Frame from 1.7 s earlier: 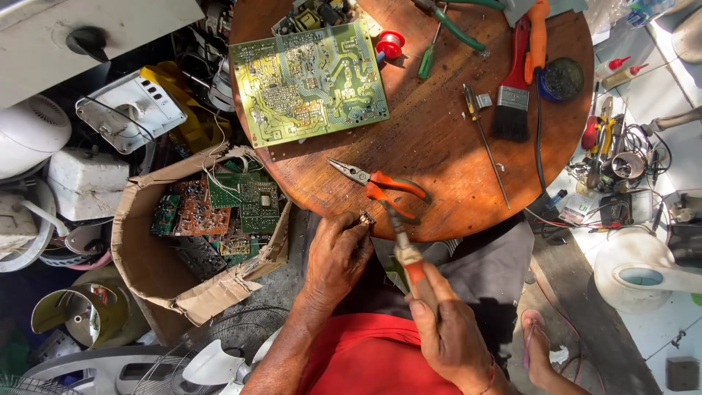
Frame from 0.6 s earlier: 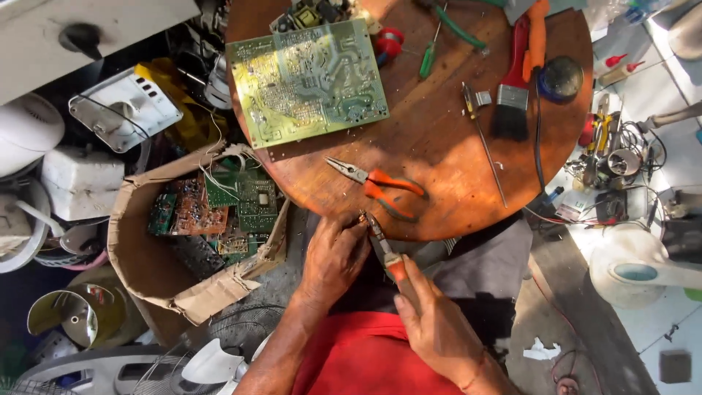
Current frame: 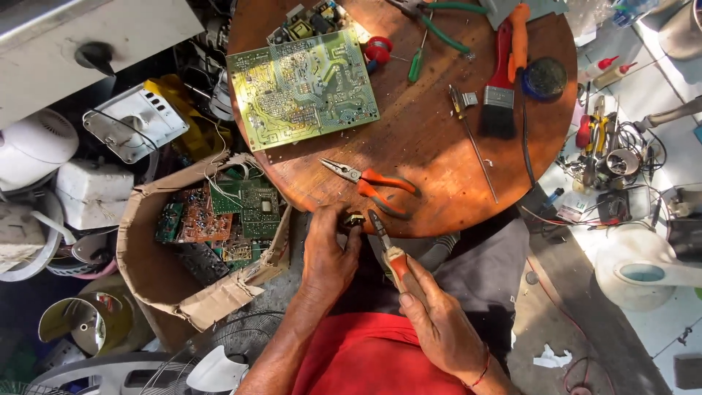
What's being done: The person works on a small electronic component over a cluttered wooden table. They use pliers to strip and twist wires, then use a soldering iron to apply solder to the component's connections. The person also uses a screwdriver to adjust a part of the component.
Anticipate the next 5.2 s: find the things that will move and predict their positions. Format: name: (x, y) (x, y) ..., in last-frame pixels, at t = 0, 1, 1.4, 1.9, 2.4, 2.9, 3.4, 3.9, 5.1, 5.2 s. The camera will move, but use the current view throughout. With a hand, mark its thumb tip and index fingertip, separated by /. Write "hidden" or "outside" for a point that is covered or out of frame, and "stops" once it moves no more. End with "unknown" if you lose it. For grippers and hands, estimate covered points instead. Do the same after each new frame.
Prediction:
orange combination pliers with taped handle: (395, 258) (387, 246) (393, 236) (393, 236) (434, 214) (446, 173) (451, 179) stops
small copper coil component: (354, 219) (361, 211) (363, 211) (366, 214) (367, 214) (380, 225) (388, 230) (401, 242) (405, 247) (399, 244)
left hand: (354, 228)/(348, 206) (357, 221)/(336, 203) (355, 220)/(337, 200) (358, 223)/(344, 199) (362, 223)/(361, 207) (371, 230)/(373, 213) (382, 234)/(388, 215) (399, 256)/(391, 235) (404, 261)/(402, 235) (400, 261)/(392, 232)
right hand: (404, 295)/(404, 254) (390, 283)/(398, 242) (403, 283)/(401, 238) (402, 276)/(405, 234) (436, 254)/(442, 224) (428, 224)/(442, 196) (417, 255)/(417, 239) (416, 250)/(415, 239) (427, 255)/(424, 239) (436, 254)/(427, 242)

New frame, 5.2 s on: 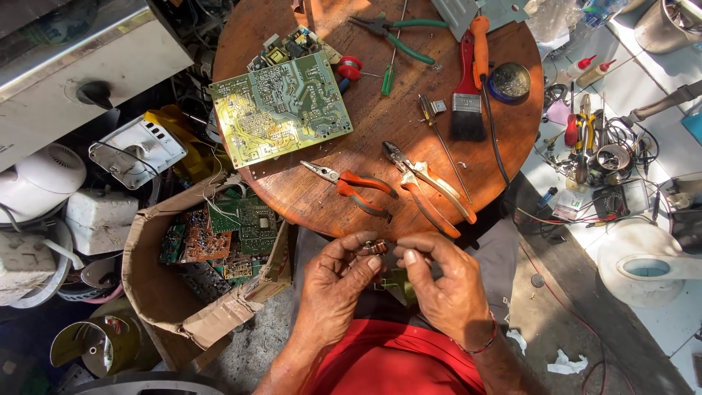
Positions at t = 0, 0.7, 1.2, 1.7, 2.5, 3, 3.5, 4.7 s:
small copper coil component: (376, 247) (384, 254) (370, 249) (367, 248) (394, 282) (379, 247) (398, 277) (401, 260)
left hand: (377, 263)/(370, 236) (377, 265)/(378, 240) (372, 262)/(366, 240) (374, 259)/(367, 242) (397, 291)/(398, 279) (380, 257)/(377, 241) (391, 283)/(399, 265) (403, 270)/(401, 257)
right hand: (409, 254)/(400, 243) (403, 259)/(404, 259) (405, 280)/(408, 282) (423, 285)/(417, 286) (423, 241)/(419, 228) (424, 319)/(410, 321) (416, 295)/(424, 280) (409, 282)/(416, 245)

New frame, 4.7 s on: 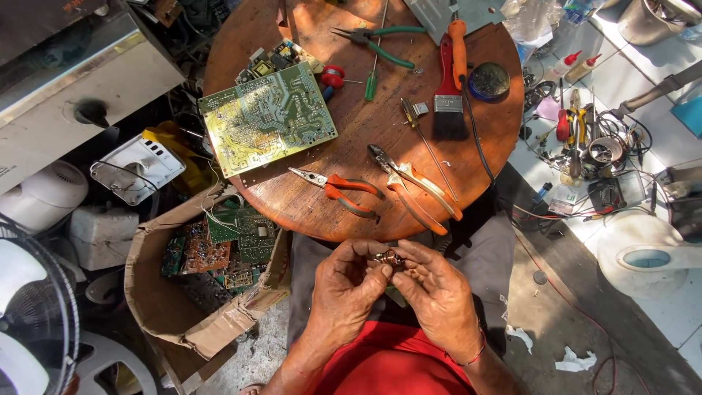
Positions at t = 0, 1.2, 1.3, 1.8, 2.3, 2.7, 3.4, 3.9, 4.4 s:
small copper coil component: (387, 258) (368, 247) (371, 257) (372, 270) (371, 265) (380, 277) (395, 280) (389, 269) (370, 287)
left hand: (388, 267)/(387, 255) (367, 254)/(363, 246) (373, 265)/(370, 251) (372, 278)/(372, 263) (369, 270)/(374, 265) (373, 283)/(383, 276) (389, 297)/(395, 289) (385, 288)/(388, 272) (371, 292)/(363, 285)
right hand: (396, 280)/(403, 244) (395, 280)/(394, 276) (399, 267)/(398, 264) (398, 275)/(394, 272) (396, 303)/(404, 299) (401, 304)/(410, 300) (458, 308)/(440, 309) (478, 302)/(472, 285) (409, 235)/(413, 236)

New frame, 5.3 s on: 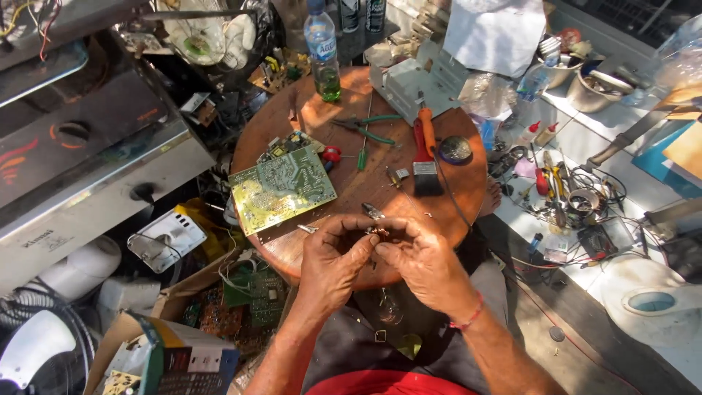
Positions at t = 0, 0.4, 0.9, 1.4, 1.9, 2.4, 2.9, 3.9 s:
small copper coil component: (376, 233) (370, 238) (375, 241) (393, 255) (398, 273) (383, 259) (377, 250) (366, 243)
left hand: (375, 236)/(373, 227) (371, 240)/(377, 234) (377, 249)/(374, 237) (395, 258)/(393, 249) (394, 278)/(395, 274) (382, 262)/(384, 254) (377, 257)/(377, 248) (368, 252)/(366, 240)
right hand: (379, 248)/(373, 224) (391, 244)/(399, 244) (407, 287)/(411, 291) (403, 257)/(393, 249) (444, 232)/(438, 234) (454, 241)/(444, 217) (406, 273)/(405, 270) (405, 284)/(408, 271)

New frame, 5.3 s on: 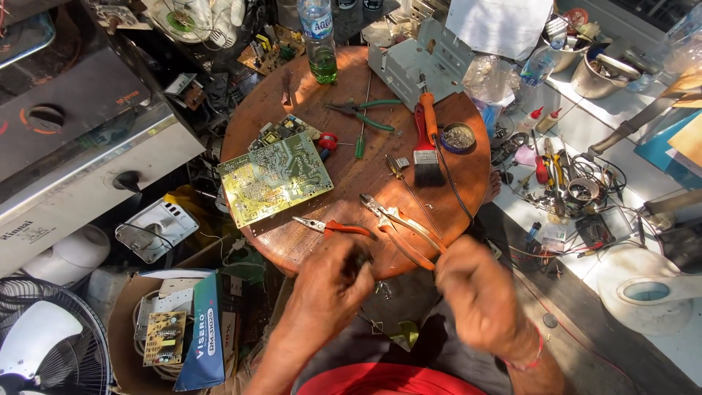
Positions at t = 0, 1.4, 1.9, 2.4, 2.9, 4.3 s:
small copper coil component: (361, 261) (360, 246) (364, 258) (364, 260) (349, 234) (371, 284)
left hand: (366, 269)/(364, 261) (360, 252)/(357, 240) (366, 264)/(360, 252) (367, 265)/(363, 259) (351, 240)/(344, 228) (365, 296)/(366, 282)
right hand: (449, 274)/(445, 277) (382, 278)/(388, 276) (403, 259)/(407, 259) (417, 253)/(417, 244) (414, 292)/(418, 291) (422, 258)/(422, 257)

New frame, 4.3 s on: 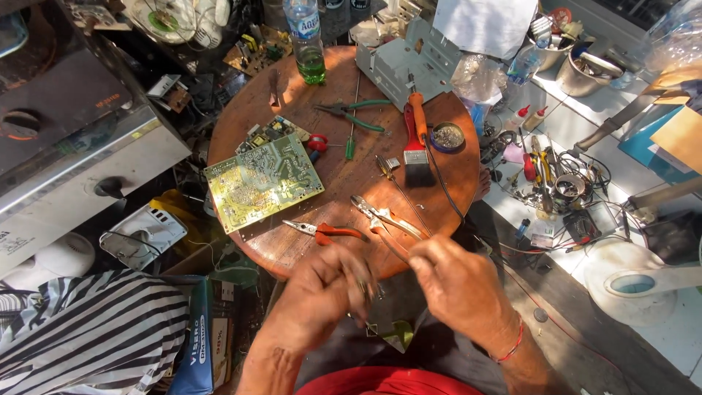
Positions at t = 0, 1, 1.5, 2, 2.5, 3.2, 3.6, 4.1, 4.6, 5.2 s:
small copper coil component: (364, 289) (379, 347) (389, 351) (386, 343) (389, 343) (383, 314) (403, 291) (369, 273) (370, 281) (355, 262)
small silver metal piece: (393, 162) (411, 149) hidden hidden hidden hidden hidden hidden hidden hidden
left hand: (358, 300)/(359, 286) (378, 354)/(391, 350) (391, 353)/(398, 348) (385, 339)/(396, 333) (351, 296)/(393, 338) (385, 315)/(390, 311) (401, 295)/(408, 286) (368, 281)/(369, 268) (372, 289)/(374, 282) (351, 267)/(352, 258)
right hand: (415, 260)/(415, 259) (420, 156)/(412, 138) unknown

